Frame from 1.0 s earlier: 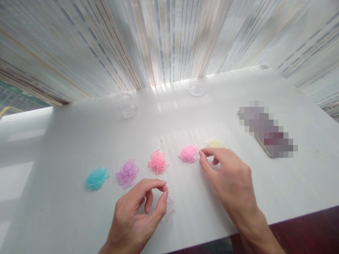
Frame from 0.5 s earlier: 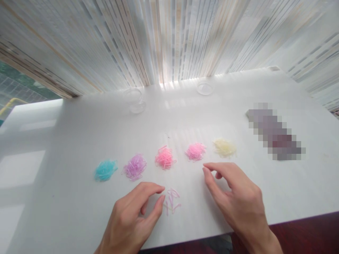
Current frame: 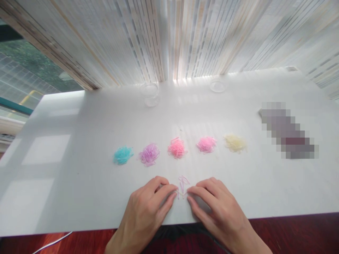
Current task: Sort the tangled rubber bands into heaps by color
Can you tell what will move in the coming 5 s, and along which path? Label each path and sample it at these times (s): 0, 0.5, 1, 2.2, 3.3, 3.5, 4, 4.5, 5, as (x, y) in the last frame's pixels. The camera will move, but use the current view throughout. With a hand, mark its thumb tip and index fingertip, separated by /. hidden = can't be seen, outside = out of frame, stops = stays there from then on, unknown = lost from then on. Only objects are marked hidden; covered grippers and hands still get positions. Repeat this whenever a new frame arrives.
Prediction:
pale yellow rubber band: (183, 196) (180, 196) (185, 199) (245, 144) hidden hidden hidden hidden hidden
purple rubber band: (179, 193) (179, 193) (179, 193) (179, 193) (175, 185) (175, 185) (183, 182) (182, 179) (180, 182)
left hand: (171, 192)/(177, 191) (170, 196)/(176, 197) (179, 201)/(181, 201) (169, 194)/(171, 189) (169, 191)/(171, 192) (167, 188)/(170, 192) (177, 186)/(182, 186) (173, 184)/(177, 184) (172, 185)/(175, 184)
right hand: (193, 196)/(188, 195) (189, 199)/(183, 195) (190, 203)/(185, 204) (250, 143)/(249, 143) (197, 194)/(191, 191) (196, 194)/(191, 192) (190, 184)/(185, 183) (190, 180)/(186, 180) (187, 182)/(183, 185)

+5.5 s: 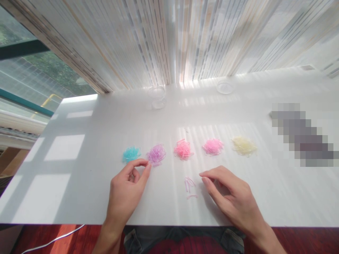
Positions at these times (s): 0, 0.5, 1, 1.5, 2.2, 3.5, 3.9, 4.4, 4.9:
light pink rubber band: (192, 196) (192, 196) (192, 196) (192, 202) (189, 196) (199, 181) (186, 159) (181, 151) (182, 154)
left hand: (149, 165)/(146, 165) (143, 166)/(142, 162) (187, 199)/(186, 199) (185, 203)/(189, 206) (182, 199)/(185, 201) (191, 184)/(194, 185) (179, 161)/(183, 162) (177, 152)/(179, 152) (176, 155)/(179, 155)
right hand: (206, 179)/(201, 180) (206, 179)/(201, 180) (201, 200)/(197, 198) (202, 202)/(197, 201) (197, 198)/(191, 198) (208, 181)/(205, 181) (211, 180)/(206, 180) stops

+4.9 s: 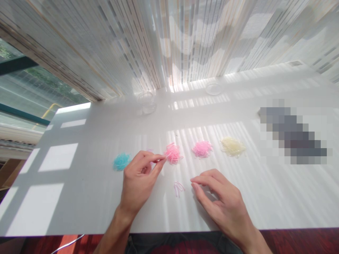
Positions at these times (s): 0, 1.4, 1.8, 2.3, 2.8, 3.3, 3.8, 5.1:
light pink rubber band: (168, 158) (163, 167) (170, 164) (191, 150) (206, 144) hidden hidden hidden
coral pink rubber band: hidden hidden hidden hidden hidden hidden (176, 190) (170, 195)
left hand: (162, 160)/(165, 160) (155, 167)/(159, 168) (164, 165)/(165, 167) (183, 151)/(186, 151) (203, 143)/(202, 145) (172, 179)/(178, 174) (169, 191)/(173, 189) (163, 195)/(167, 194)
right hand: (198, 183)/(191, 184) (196, 184)/(192, 185) (197, 183)/(191, 185) (208, 175)/(205, 180) (219, 173)/(214, 179) (204, 179)/(199, 181) (181, 198)/(181, 200) (186, 195)/(184, 197)

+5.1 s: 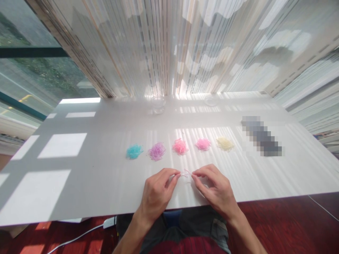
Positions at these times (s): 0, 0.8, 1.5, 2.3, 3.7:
coral pink rubber band: (183, 175) (182, 139) (181, 137) (180, 138) hidden
pale translucent pink rubber band: (189, 174) (192, 172) (191, 173) (192, 172) (216, 165)
left hand: (177, 175)/(180, 175) (178, 141)/(179, 142) (177, 139)/(179, 141) (171, 139)/(176, 141) (201, 135)/(204, 136)
right hand: (195, 175)/(194, 176) (199, 173)/(196, 174) (199, 176)/(196, 175) (200, 175)/(196, 173) (224, 167)/(223, 168)

